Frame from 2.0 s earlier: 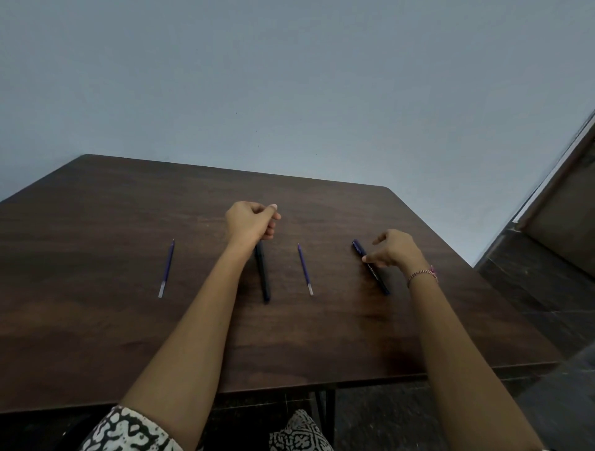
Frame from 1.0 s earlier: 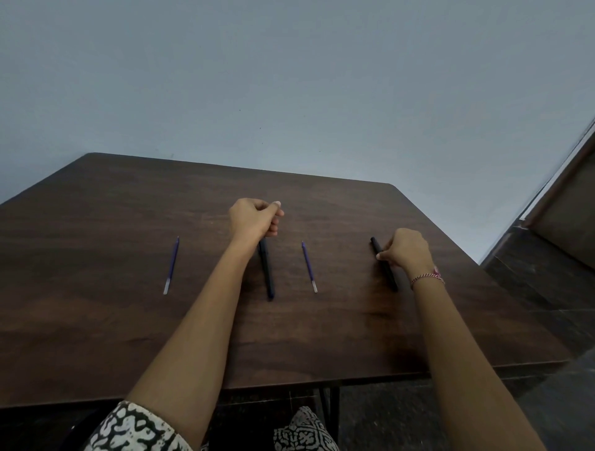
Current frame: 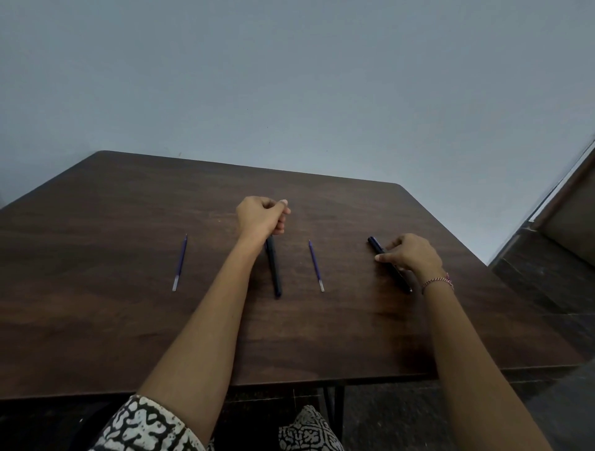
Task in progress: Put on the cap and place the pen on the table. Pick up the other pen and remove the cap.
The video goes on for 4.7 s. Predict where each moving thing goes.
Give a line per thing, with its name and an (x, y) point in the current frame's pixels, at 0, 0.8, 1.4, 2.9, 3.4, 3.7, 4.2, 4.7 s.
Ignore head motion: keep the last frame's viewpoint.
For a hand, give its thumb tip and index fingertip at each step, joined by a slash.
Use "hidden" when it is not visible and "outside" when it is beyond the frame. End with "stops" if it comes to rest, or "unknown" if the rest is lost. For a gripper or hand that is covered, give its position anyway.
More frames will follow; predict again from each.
black pen barrel: (274, 270) (274, 270) (274, 270) (276, 227) (275, 237) (283, 233) (284, 228) (298, 228)
black and blue pen cap: hidden hidden hidden (281, 190) (280, 199) (275, 195) (272, 183) (262, 208)
left hand: (282, 201)/(288, 211) (269, 196)/(267, 202) (259, 209)/(256, 214) (285, 192)/(278, 202) (276, 196)/(289, 197) (276, 193)/(280, 192) (271, 179)/(274, 178) (263, 201)/(257, 201)
right hand: (374, 257)/(387, 253) (327, 192)/(334, 201) (262, 241)/(271, 229) (278, 206)/(278, 214) (272, 216)/(265, 219) (275, 206)/(273, 217) (273, 194)/(271, 212) (290, 209)/(275, 207)

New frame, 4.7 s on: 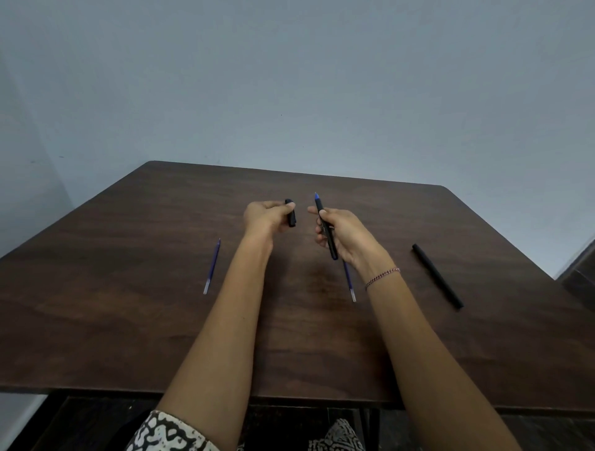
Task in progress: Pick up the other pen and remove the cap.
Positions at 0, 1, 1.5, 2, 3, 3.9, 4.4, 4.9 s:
black pen barrel: (328, 233) (320, 230) (314, 236) (311, 238) (315, 235) (321, 234) stops
black and blue pen cap: (291, 213) (291, 249) stops
blue-tipped pen grip section: (319, 202) (319, 194) (311, 196) (308, 195) (315, 191) (320, 192) stops
left hand: (293, 206)/(288, 206) (300, 238)/(285, 238) (306, 194)/(312, 204) (309, 192)/(313, 196) (323, 198)/(313, 193) (314, 191)/(324, 190) (323, 196)/(318, 193) (313, 195)/(326, 188)
right hand: (321, 214)/(305, 212) (318, 208)/(319, 202) (308, 212)/(316, 207) (307, 218)/(299, 220) (302, 215)/(311, 213) (307, 211)/(309, 207) (304, 215)/(310, 212) (308, 212)/(308, 211)

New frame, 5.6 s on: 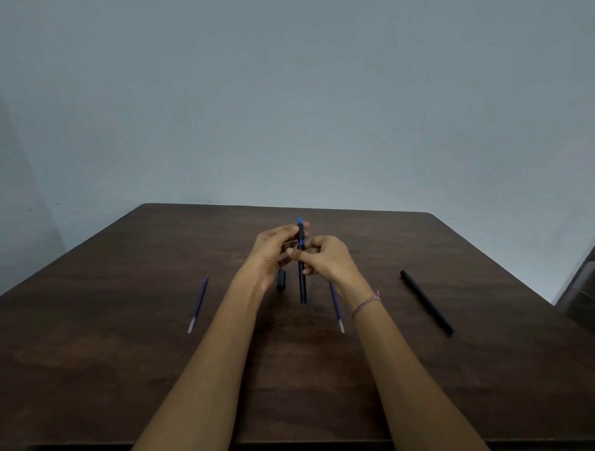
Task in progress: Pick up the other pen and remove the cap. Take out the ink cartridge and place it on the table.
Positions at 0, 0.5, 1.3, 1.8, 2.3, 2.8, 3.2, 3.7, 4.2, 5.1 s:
black pen barrel: (302, 273) (300, 277) (302, 270) (305, 252) (302, 252) (304, 253) (304, 248) (308, 247) (300, 252) (293, 266)
blue-tipped pen grip section: (301, 230) (289, 223) (267, 245) (270, 273) (274, 279) stops
blue ink cartridge: hidden (294, 242) (298, 237) (309, 218) (310, 218) (309, 222) (304, 218) (314, 218) (297, 224) (248, 208)
left hand: (298, 227)/(308, 225) (290, 227)/(289, 219) (267, 245)/(263, 239) (273, 271)/(266, 266) (273, 265)/(261, 267) (300, 245)/(304, 240) (307, 256)/(310, 247) (304, 216)/(303, 216) (301, 224)/(299, 226) (243, 195)/(236, 194)
right hand: (286, 249)/(292, 248) (281, 251)/(290, 249) (284, 249)/(289, 246) (292, 229)/(298, 222) (294, 230)/(300, 222) (293, 233)/(309, 213) (294, 234)/(308, 219) (299, 235)/(310, 234) (288, 243)/(298, 241) (280, 260)/(289, 252)

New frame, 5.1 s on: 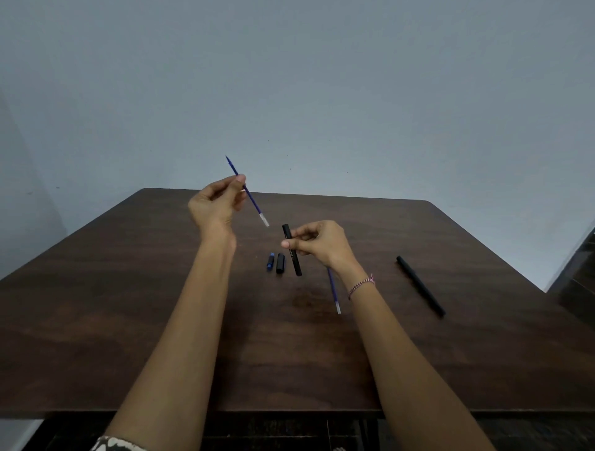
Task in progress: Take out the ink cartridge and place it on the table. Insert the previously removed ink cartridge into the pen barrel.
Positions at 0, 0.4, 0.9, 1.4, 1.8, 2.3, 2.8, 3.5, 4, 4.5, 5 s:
black pen barrel: (292, 250) (292, 251) (293, 249) (295, 246) (305, 237) (293, 236) (298, 245) (300, 248) (300, 252) (303, 259) (300, 251)
blue ink cartridge: (248, 192) (197, 255) (191, 281) (198, 283) stops
blue ink cartridge: (333, 286) (333, 286) (333, 286) (333, 286) (333, 286) (333, 286) (333, 287) (330, 287) (327, 230) (336, 199) (310, 215)
left hand: (243, 179)/(237, 179) (206, 240)/(195, 242) (204, 269)/(194, 269) (198, 244)/(187, 256) (301, 212)/(290, 214) (302, 219)/(292, 222) (311, 231)/(298, 230) (313, 235)/(301, 233) (314, 240)/(302, 238) (318, 250)/(307, 244) (317, 241)/(304, 237)
right hand: (280, 244)/(288, 236) (279, 243)/(289, 236) (281, 242)/(291, 235) (284, 238)/(293, 231) (296, 228)/(308, 222) (297, 234)/(301, 222) (319, 273)/(342, 270) (316, 273)/(333, 268) (333, 209)/(335, 215) (350, 185)/(350, 188) (316, 200)/(319, 205)

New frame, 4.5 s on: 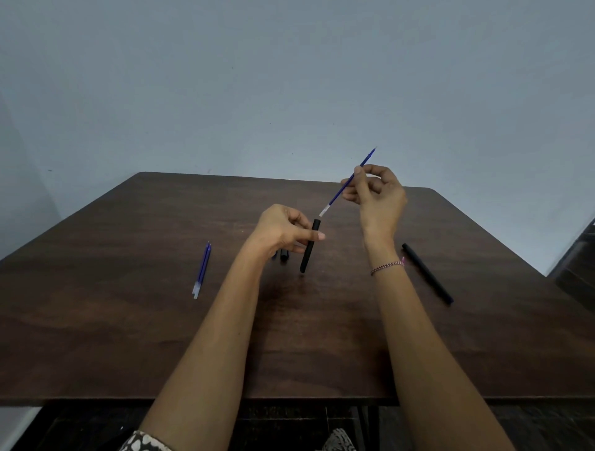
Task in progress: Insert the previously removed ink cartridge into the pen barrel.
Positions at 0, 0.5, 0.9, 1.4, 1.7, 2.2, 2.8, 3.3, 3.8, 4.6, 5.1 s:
black pen barrel: (310, 245) (306, 237) (304, 232) (300, 231) (294, 221) (277, 214) (276, 211) (296, 228) (308, 241) (313, 246) (312, 245)
blue-tipped pen grip section: (274, 255) (274, 255) (274, 255) (274, 255) (274, 255) (272, 248) (277, 231) (326, 203) (337, 198) (348, 182) (339, 187)
blue ink cartridge: (348, 182) (320, 199) (312, 205) (311, 206) (302, 195) (280, 187) (278, 183) (304, 200) (317, 211) (325, 219) (324, 218)
left hand: (325, 236)/(314, 230) (323, 227)/(310, 222) (320, 221)/(308, 218) (317, 221)/(305, 215) (309, 211)/(297, 208) (290, 200)/(278, 198) (289, 196)/(277, 195) (312, 214)/(298, 211) (322, 228)/(312, 224) (331, 236)/(320, 229) (330, 235)/(319, 229)
right hand: (360, 168)/(360, 172) (324, 184)/(327, 189) (320, 183)/(320, 174) (322, 184)/(321, 183) (315, 183)/(326, 164) (267, 256)/(281, 216) (272, 242)/(285, 204) (317, 215)/(327, 187) (332, 196)/(335, 179) (345, 180)/(354, 168) (337, 184)/(345, 174)

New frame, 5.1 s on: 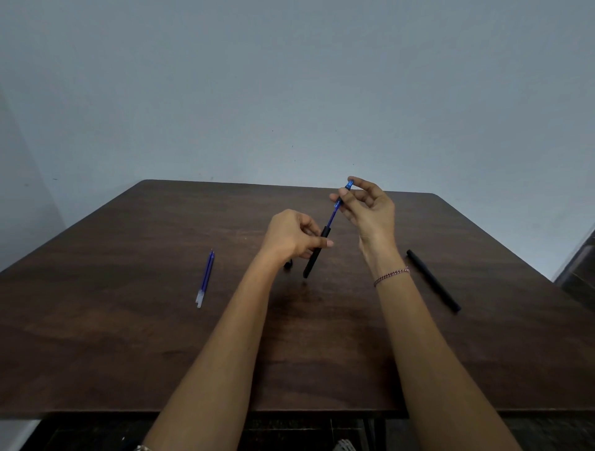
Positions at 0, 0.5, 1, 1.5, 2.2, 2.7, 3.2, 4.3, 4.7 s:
black pen barrel: (316, 252) (312, 244) (309, 242) (308, 243) (315, 243) (316, 245) stops
blue-tipped pen grip section: (343, 194) (327, 201) stops
left hand: (334, 243)/(322, 236) (330, 232)/(317, 227) (324, 230)/(316, 226) (324, 233)/(316, 228) (328, 230)/(320, 227) (330, 233)/(322, 228) stops
right hand: (341, 191)/(348, 180) (319, 200)/(329, 188) (324, 199)/(329, 189) (320, 201)/(328, 196) (337, 188)/(322, 192) (334, 194)/(318, 195) (328, 196)/(319, 198) (328, 196)/(315, 196) (329, 196)/(314, 198)

